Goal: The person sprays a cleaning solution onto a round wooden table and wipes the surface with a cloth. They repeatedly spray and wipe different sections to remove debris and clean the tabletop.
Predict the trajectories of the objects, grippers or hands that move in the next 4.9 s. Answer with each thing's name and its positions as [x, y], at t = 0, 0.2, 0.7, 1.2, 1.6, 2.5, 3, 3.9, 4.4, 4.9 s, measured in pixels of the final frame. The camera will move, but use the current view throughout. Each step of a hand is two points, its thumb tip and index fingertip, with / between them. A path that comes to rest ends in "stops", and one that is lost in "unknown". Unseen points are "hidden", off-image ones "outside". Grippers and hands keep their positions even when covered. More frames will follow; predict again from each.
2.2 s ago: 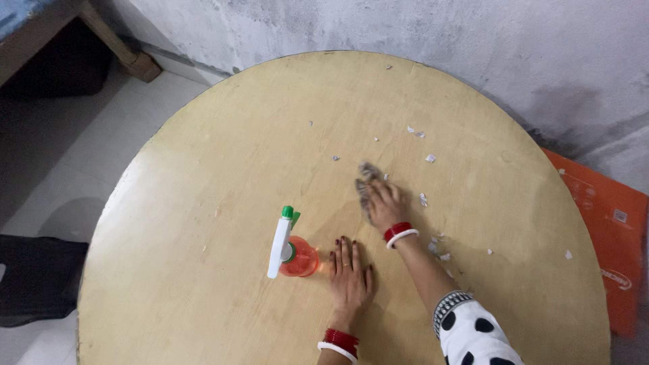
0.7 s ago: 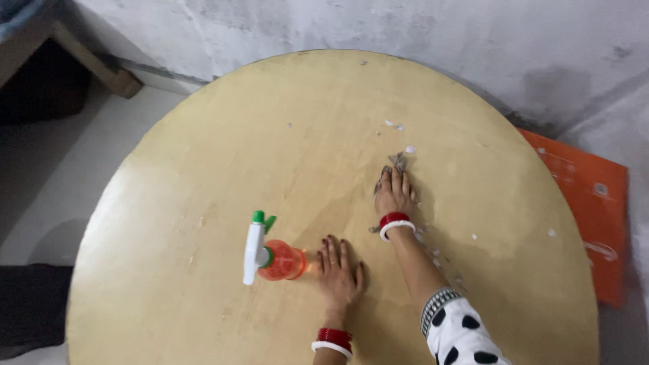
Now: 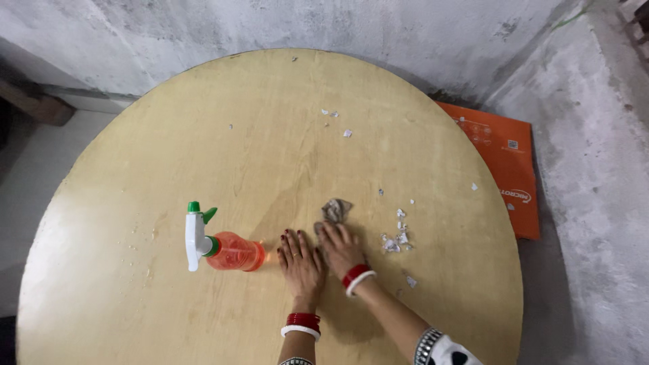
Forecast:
grey-brown cleaning cloth: [334, 218] [367, 210] [356, 188] [250, 187] [239, 186] [244, 122] [260, 111] [365, 132] [410, 196] [355, 234]
white paper scraps: [398, 239] [405, 235] [413, 239] stops
left hand: [315, 248]/[297, 230] [317, 250]/[299, 232] [321, 246]/[302, 224] [322, 242]/[304, 222] [308, 229]/[293, 214] [303, 233]/[283, 214] [278, 154]/[262, 136] [346, 177]/[349, 156] [389, 250]/[394, 225] [343, 273]/[325, 254]
right hand: [325, 246]/[320, 227] [371, 237]/[363, 216] [356, 214]/[345, 196] [264, 209]/[249, 199] [264, 208]/[246, 211] [239, 148]/[233, 133] [269, 137]/[264, 125] [356, 160]/[366, 144] [399, 234]/[410, 216] [343, 280]/[337, 256]

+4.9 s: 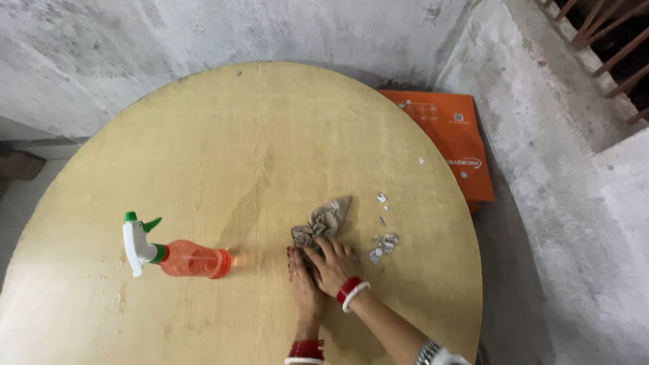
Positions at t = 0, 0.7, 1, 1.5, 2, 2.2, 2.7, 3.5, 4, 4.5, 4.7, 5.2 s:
grey-brown cleaning cloth: [321, 224] [396, 248] [346, 242] [389, 213] [357, 196] [386, 172] [446, 196] [406, 234] [392, 233] [454, 222] [467, 260] [480, 268]
white paper scraps: [383, 244] [398, 248] [434, 256] [434, 256] [434, 256] [434, 256] [434, 256] [447, 241] [462, 256] hidden hidden hidden
left hand: [316, 264]/[296, 248] [370, 292]/[368, 263] [334, 272]/[320, 254] [339, 274]/[325, 256] [345, 266]/[331, 251] [345, 267]/[331, 251] [343, 273]/[329, 257] [381, 278]/[374, 256] [392, 278]/[383, 258] [393, 284]/[386, 264] [392, 289]/[387, 268] [370, 307]/[366, 284]
right hand: [316, 271]/[307, 248] [396, 276]/[388, 259] [348, 286]/[336, 273] [385, 243]/[381, 228] [362, 222]/[357, 208] [387, 194]/[386, 180] [434, 210]/[443, 195] [411, 265]/[407, 247] [393, 264]/[383, 248] [441, 243]/[449, 226] [452, 261]/[456, 247] [465, 276]/[470, 259]

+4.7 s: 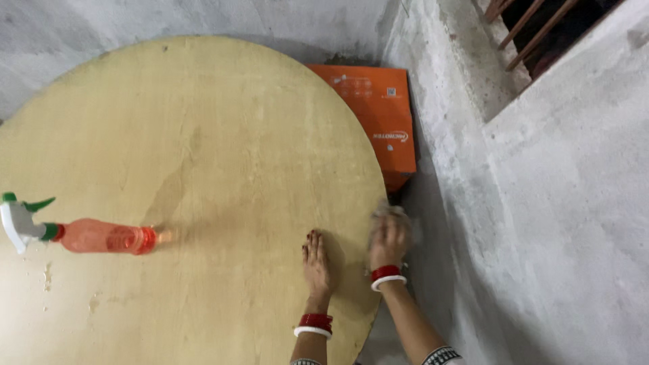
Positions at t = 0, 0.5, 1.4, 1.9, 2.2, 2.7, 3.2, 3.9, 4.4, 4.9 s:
grey-brown cleaning cloth: [391, 223] [402, 235] [378, 267] [358, 266] [390, 254] [368, 249] [362, 311] [288, 332] [240, 312] [188, 280]
left hand: [325, 253]/[320, 234] [303, 271]/[299, 250] [274, 302]/[268, 282] [289, 322]/[280, 299] [287, 320]/[277, 298] [300, 310]/[289, 287] [302, 331]/[293, 306] [234, 360]/[222, 336] [191, 348]/[181, 323] [167, 261]/[154, 241]
right hand: [378, 225]/[383, 212] [390, 239]/[396, 222] [364, 265]/[373, 257] [354, 285]/[352, 263] [387, 243]/[400, 244] [358, 259]/[365, 238] [350, 315]/[359, 294] [280, 333]/[290, 311] [237, 316]/[248, 295] [194, 295]/[194, 272]

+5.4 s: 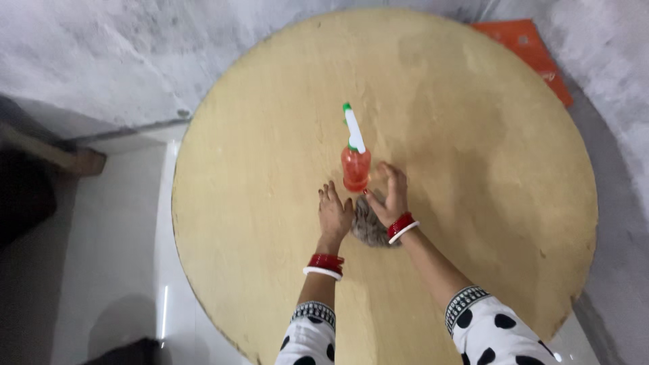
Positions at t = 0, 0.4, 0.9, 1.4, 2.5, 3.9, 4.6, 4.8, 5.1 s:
orange spray bottle with white and green trigger: [355, 161] [355, 163] [355, 167] [366, 166] [419, 197] [450, 217] [449, 235] [444, 247] [438, 262]
left hand: [349, 200]/[329, 181] [368, 189]/[342, 169] [366, 184]/[346, 170] [378, 186]/[347, 166] [415, 224]/[387, 204] [433, 247]/[411, 220] [430, 263]/[408, 231] [428, 270]/[403, 238] [426, 284]/[399, 253]
right hand: [366, 191]/[382, 163] [341, 167]/[366, 121] [339, 158]/[350, 123] [353, 148]/[365, 121] [404, 158]/[419, 152] [444, 174]/[457, 174] [446, 189]/[457, 191] [443, 195]/[454, 195] [434, 209]/[445, 208]

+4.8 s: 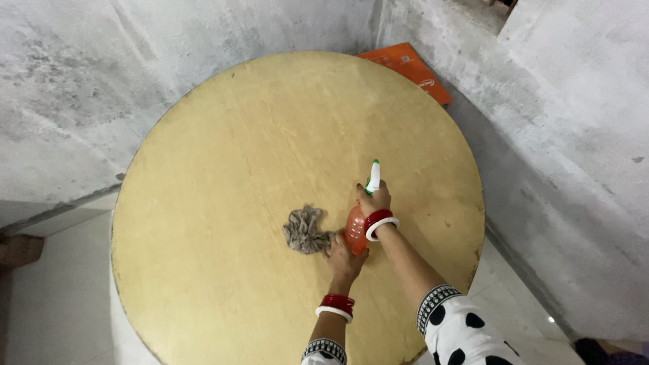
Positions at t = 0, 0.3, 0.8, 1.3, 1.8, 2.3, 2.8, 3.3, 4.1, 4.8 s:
orange spray bottle with white and green trigger: [359, 219] [357, 230] [345, 243] [336, 254] [325, 265] [318, 275] [315, 282] [316, 284] [311, 297] [327, 312]
left hand: [367, 249]/[341, 228] [368, 262]/[341, 243] [364, 272]/[335, 258] [358, 277]/[327, 268] [349, 283]/[317, 278] [346, 290]/[313, 288] [342, 298]/[309, 295] [344, 299]/[310, 296] [342, 309]/[309, 307] [358, 328]/[326, 323]
right hand: [358, 183]/[367, 181] [354, 195]/[364, 193] [332, 212]/[342, 204] [316, 223]/[325, 214] [298, 236]/[306, 221] [288, 248]/[291, 235] [286, 256]/[292, 244] [285, 257]/[291, 245] [277, 272]/[282, 257] [294, 283]/[299, 270]

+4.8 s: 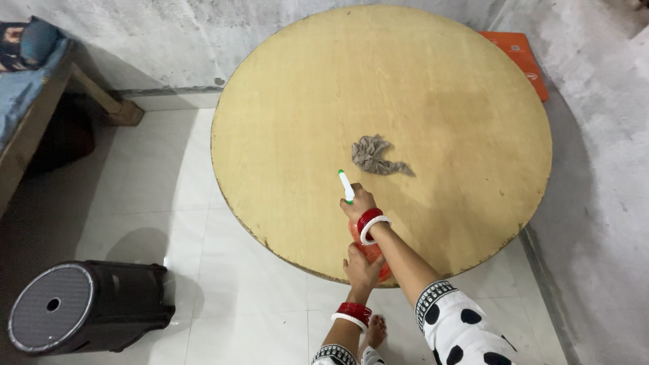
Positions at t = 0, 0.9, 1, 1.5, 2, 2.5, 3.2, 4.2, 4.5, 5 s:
orange spray bottle with white and green trigger: [363, 233] [407, 264] [414, 269] [428, 273] [409, 254] [384, 228] [355, 219] [353, 176] [357, 158] [373, 128]
left hand: [385, 254]/[358, 242] [419, 295]/[392, 271] [426, 299]/[399, 275] [440, 308]/[413, 281] [429, 280]/[399, 263] [409, 243]/[381, 237] [385, 224]/[356, 227] [376, 187]/[347, 187] [375, 175]/[349, 174] [384, 153]/[364, 149]
right hand: [344, 199]/[351, 191] [402, 222]/[408, 221] [410, 225]/[415, 225] [427, 230]/[433, 229] [399, 212]/[406, 206] [357, 198]/[359, 188] [321, 202]/[320, 192] [326, 151]/[326, 147] [337, 130]/[340, 124] [357, 97]/[359, 88]

